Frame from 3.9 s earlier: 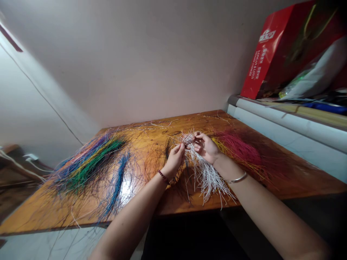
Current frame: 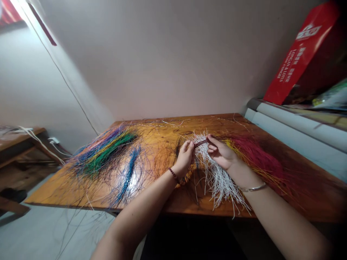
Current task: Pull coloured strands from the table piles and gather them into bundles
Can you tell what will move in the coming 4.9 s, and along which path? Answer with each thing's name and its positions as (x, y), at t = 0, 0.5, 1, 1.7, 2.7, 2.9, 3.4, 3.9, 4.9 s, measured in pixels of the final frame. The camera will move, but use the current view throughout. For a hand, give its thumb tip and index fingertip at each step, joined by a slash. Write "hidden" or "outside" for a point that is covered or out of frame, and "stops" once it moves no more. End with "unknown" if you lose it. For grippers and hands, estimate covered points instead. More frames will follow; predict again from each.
dark reddish-brown strand bundle: (203, 142) (200, 144) (203, 145) (205, 145) (202, 148) (204, 146) (227, 136) (223, 142) (226, 142)
left hand: (197, 142)/(194, 148) (192, 140)/(192, 146) (194, 142)/(193, 145) (197, 143)/(197, 148) (192, 142)/(191, 151) (189, 142)/(191, 151) (184, 139)/(184, 147) (194, 142)/(193, 151) unknown
right hand: (208, 138)/(210, 136) (205, 141)/(203, 138) (204, 141)/(200, 139) (203, 143)/(202, 143) (208, 138)/(209, 147) (214, 135)/(215, 146) (237, 127)/(243, 135) (225, 130)/(223, 134) (230, 128)/(229, 132)

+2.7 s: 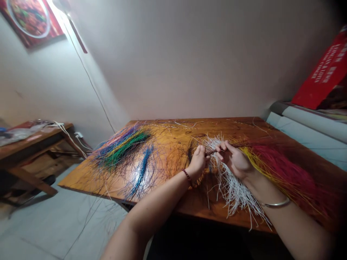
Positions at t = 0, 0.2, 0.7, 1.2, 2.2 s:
dark reddish-brown strand bundle: (217, 151) (219, 149) (246, 140) (241, 146) (244, 147)
left hand: (206, 144)/(204, 153) (203, 144)/(204, 153) (197, 141)/(197, 149) (208, 144)/(207, 153) unknown
right hand: (224, 141)/(224, 150) (230, 138)/(231, 150) (258, 131)/(264, 140) (244, 134)/(241, 138) (250, 131)/(248, 136)

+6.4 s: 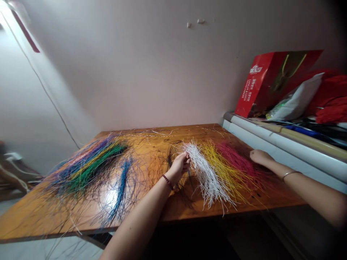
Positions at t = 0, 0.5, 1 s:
left hand: (189, 153)/(188, 158) (189, 151)/(187, 158) (202, 166)/(198, 174)

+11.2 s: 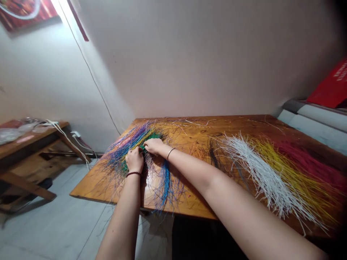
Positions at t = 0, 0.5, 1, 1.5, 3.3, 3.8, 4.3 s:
green strand bundle: hidden hidden (141, 150) (139, 150) (127, 126) hidden hidden
left hand: (142, 151)/(143, 150) (141, 151)/(140, 150) (138, 151)/(139, 151) (141, 152)/(140, 152) (129, 130)/(132, 132) unknown

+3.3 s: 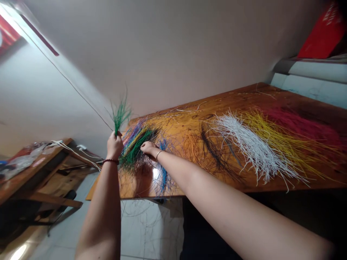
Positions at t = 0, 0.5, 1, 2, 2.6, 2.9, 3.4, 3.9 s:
green strand bundle: (117, 131) hidden hidden (280, 102) (276, 113) (278, 113) (271, 114) (270, 116)
single thin strand: hidden hidden hidden hidden hidden (218, 101) (201, 106) (210, 92)

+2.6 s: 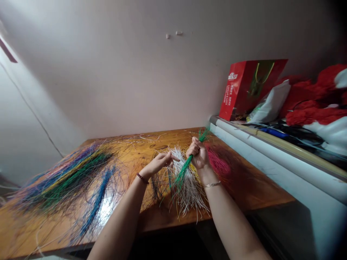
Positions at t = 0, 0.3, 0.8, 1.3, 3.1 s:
green strand bundle: (192, 155) (195, 154) (191, 155) (191, 156) (181, 155)
single thin strand: hidden (156, 140) (148, 140) (140, 134) hidden
left hand: (171, 153)/(176, 163) (149, 141)/(153, 144) (140, 141)/(144, 141) (126, 132)/(132, 135) (128, 166)/(122, 170)
right hand: (193, 139)/(199, 146) (198, 140)/(203, 143) (192, 142)/(197, 144) (192, 142)/(198, 145) (176, 148)/(177, 150)

